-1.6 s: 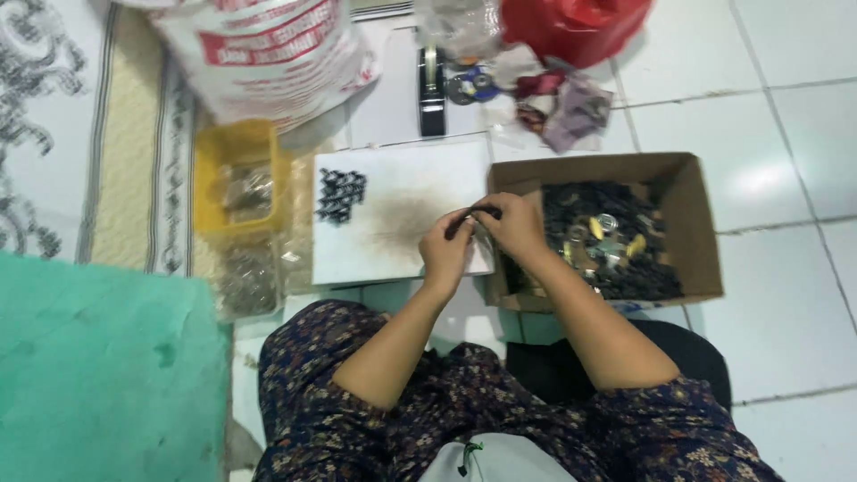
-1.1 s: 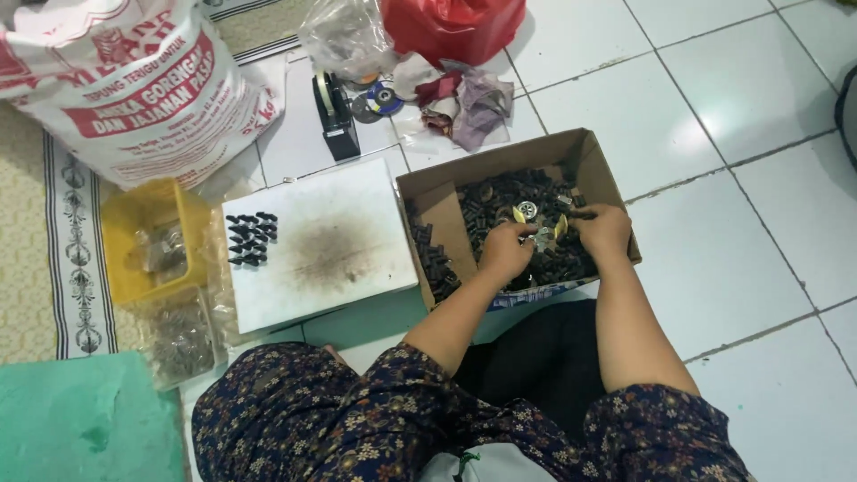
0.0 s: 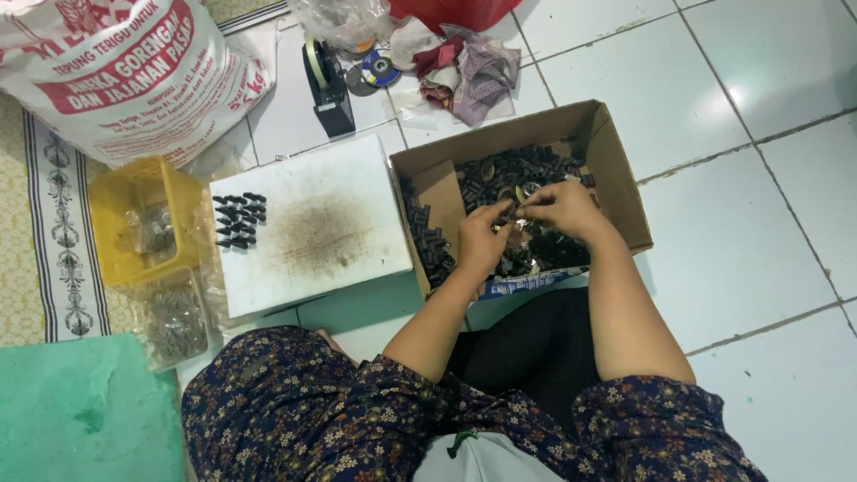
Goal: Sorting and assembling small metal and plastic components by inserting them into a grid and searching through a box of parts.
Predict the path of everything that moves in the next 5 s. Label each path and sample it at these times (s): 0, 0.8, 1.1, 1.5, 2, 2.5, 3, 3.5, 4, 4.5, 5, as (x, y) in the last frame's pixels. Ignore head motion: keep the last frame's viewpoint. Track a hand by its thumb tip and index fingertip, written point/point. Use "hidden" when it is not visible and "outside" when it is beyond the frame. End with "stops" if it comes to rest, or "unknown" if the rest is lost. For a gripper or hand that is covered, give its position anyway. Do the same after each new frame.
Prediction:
small black plastic component: (510, 209) (476, 220) (437, 233) (381, 261) (372, 261) (367, 256) (371, 261) (382, 264) (385, 263) (320, 253) (253, 265)
left hand: (508, 224)/(508, 203) (482, 228)/(476, 213) (442, 243)/(434, 227) (390, 274)/(381, 257) (384, 272)/(372, 257) (376, 270)/(364, 253) (375, 273)/(365, 257) (383, 277)/(376, 260) (386, 276)/(378, 259) (318, 264)/(309, 253) (257, 280)/(242, 268)
right hand: (527, 217)/(527, 210) (579, 202)/(579, 212) (542, 207)/(547, 205) (434, 242)/(443, 234) (388, 245)/(387, 233) (378, 253)/(371, 241) (381, 261)/(373, 250) (385, 268)/(385, 252) (389, 266)/(391, 252) (338, 260)/(338, 243) (263, 273)/(262, 259)

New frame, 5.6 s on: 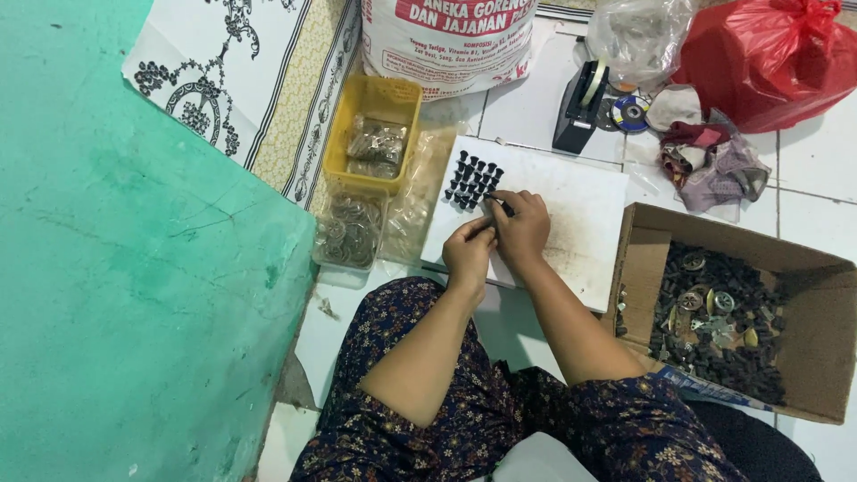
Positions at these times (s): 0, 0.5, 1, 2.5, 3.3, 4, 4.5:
small black plastic component: hidden hidden hidden (703, 321) (683, 306) (688, 309) (673, 312)
left hand: (495, 230)/(489, 219) (497, 228)/(492, 214) (501, 234)/(500, 221) (692, 332)/(703, 316) (688, 314)/(688, 301) (693, 315)/(692, 301) (680, 325)/(676, 302)
right hand: (491, 205)/(491, 197) (491, 202)/(492, 195) (513, 220)/(512, 212) (706, 326)/(710, 328) (680, 330)/(688, 332) (692, 326)/(695, 326) (680, 314)/(688, 303)

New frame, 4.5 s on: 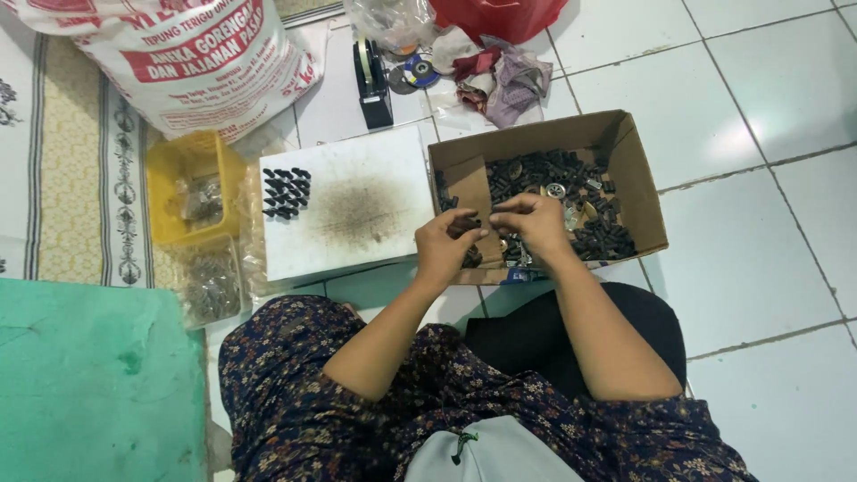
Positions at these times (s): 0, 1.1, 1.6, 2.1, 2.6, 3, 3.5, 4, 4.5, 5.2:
small black plastic component: (475, 224) (461, 233) (471, 236) (472, 236) (466, 227) (400, 224) (328, 236) (320, 225) (321, 224) (327, 222)
left hand: (483, 232)/(475, 213) (460, 237)/(455, 227) (467, 245)/(464, 230) (466, 244)/(463, 229) (463, 242)/(457, 227) (400, 234)/(394, 224) (330, 253)/(329, 248) (333, 248)/(331, 241) stops
right hand: (493, 221)/(498, 209) (470, 236)/(468, 219) (479, 241)/(478, 227) (473, 235)/(477, 228) (471, 232)/(473, 224) (405, 227)/(409, 220) (331, 238)/(333, 231) (328, 228)/(326, 223) (328, 228)/(328, 222) (335, 230)/(335, 223)

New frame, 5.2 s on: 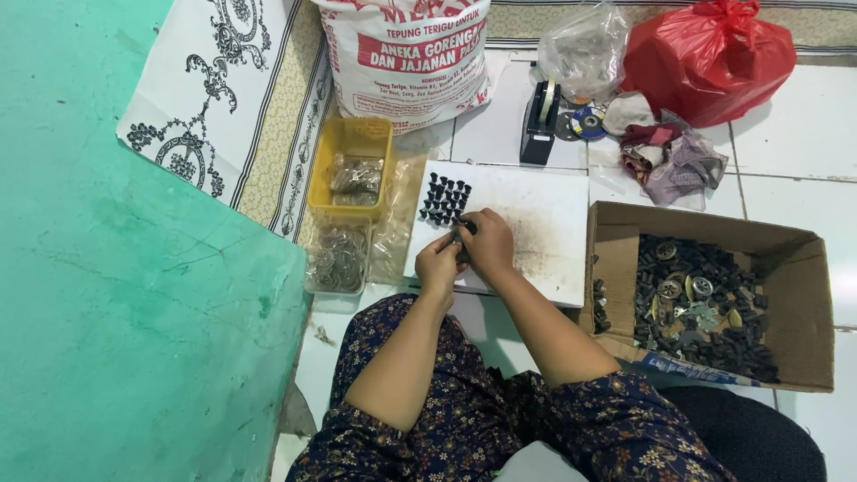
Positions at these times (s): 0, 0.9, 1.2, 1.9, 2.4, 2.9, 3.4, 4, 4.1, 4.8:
left hand: (459, 248)/(453, 237) (683, 294)/(684, 278) (658, 301)/(661, 288) (655, 307)/(663, 293) (657, 306)/(664, 281) (659, 301)/(660, 288) (658, 297)/(661, 281) (658, 298)/(662, 284) (658, 297)/(662, 284) (648, 295)/(652, 282)
right hand: (461, 231)/(462, 224) (711, 286)/(713, 283) (718, 307)/(721, 299) (667, 307)/(669, 297) (657, 305)/(664, 296) (687, 302)/(698, 298) (688, 309)/(697, 303) (689, 311)/(691, 307) (682, 310)/(688, 308) (676, 297)/(678, 293)

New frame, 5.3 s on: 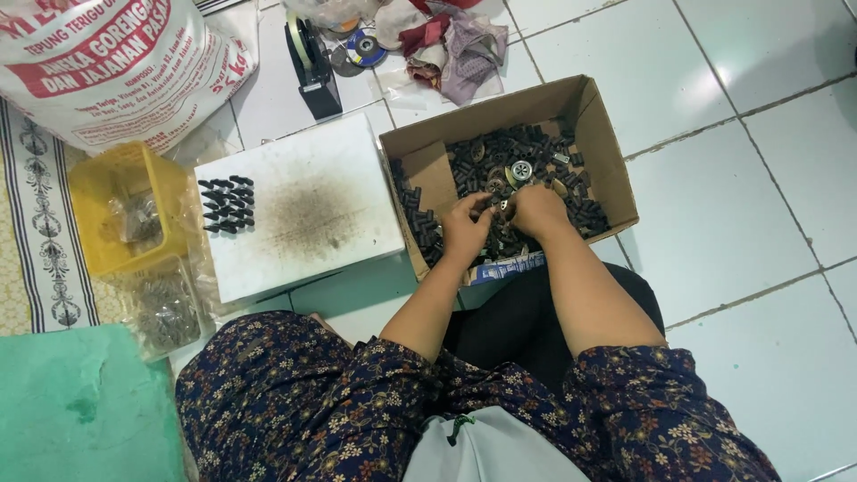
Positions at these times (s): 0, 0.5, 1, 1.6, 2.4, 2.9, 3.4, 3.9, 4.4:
small black plastic component: (490, 204) (497, 198) (496, 194) (501, 194) (467, 210) (364, 249) (356, 255) (361, 252) (367, 248)
left hand: (489, 210)/(487, 197) (491, 200)/(491, 194) (495, 195)/(494, 196) (498, 195)/(495, 196) (466, 208)/(461, 203) (358, 256)/(358, 245) (356, 257)/(358, 246) (363, 253)/(365, 245) (366, 251)/(365, 240)
right hand: (519, 220)/(512, 212) (504, 201)/(507, 187) (502, 200)/(503, 184) (508, 195)/(507, 186) (518, 197)/(530, 182) (373, 250)/(375, 230) (363, 252)/(359, 240) (367, 253)/(358, 245) (376, 252)/(374, 238)

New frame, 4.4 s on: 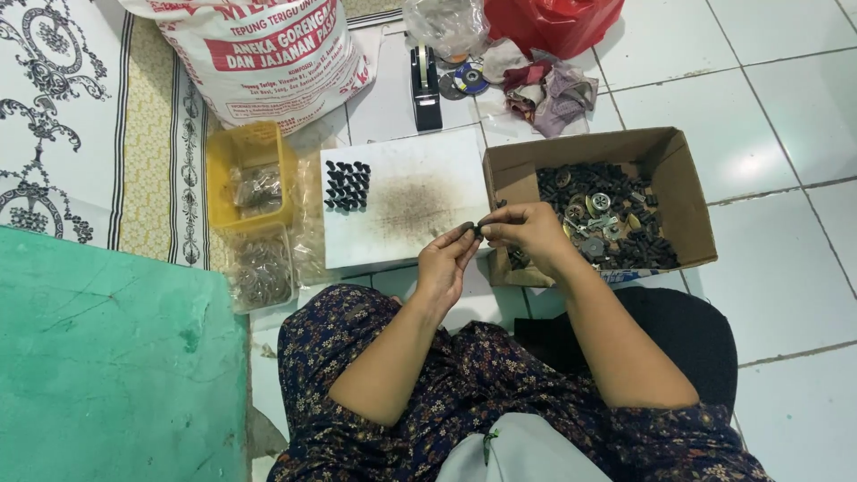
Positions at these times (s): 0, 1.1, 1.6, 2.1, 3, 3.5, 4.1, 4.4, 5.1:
small black plastic component: (478, 230) (477, 232) (437, 223) (394, 204) (366, 169) (374, 182) stops
left hand: (471, 235)/(467, 227) (474, 235)/(470, 230) (435, 224)/(432, 223) (386, 210)/(388, 206) (383, 200)/(381, 196) (432, 204)/(428, 196) (579, 247)/(584, 238) (576, 249)/(577, 238) (588, 223)/(589, 221)
right hand: (489, 234)/(487, 222) (481, 235)/(485, 228) (439, 223)/(441, 215) (395, 203)/(393, 193) (377, 173)/(372, 163) (437, 189)/(430, 178) (623, 242)/(627, 232) (610, 240)/(611, 230) (622, 225)/(619, 212)

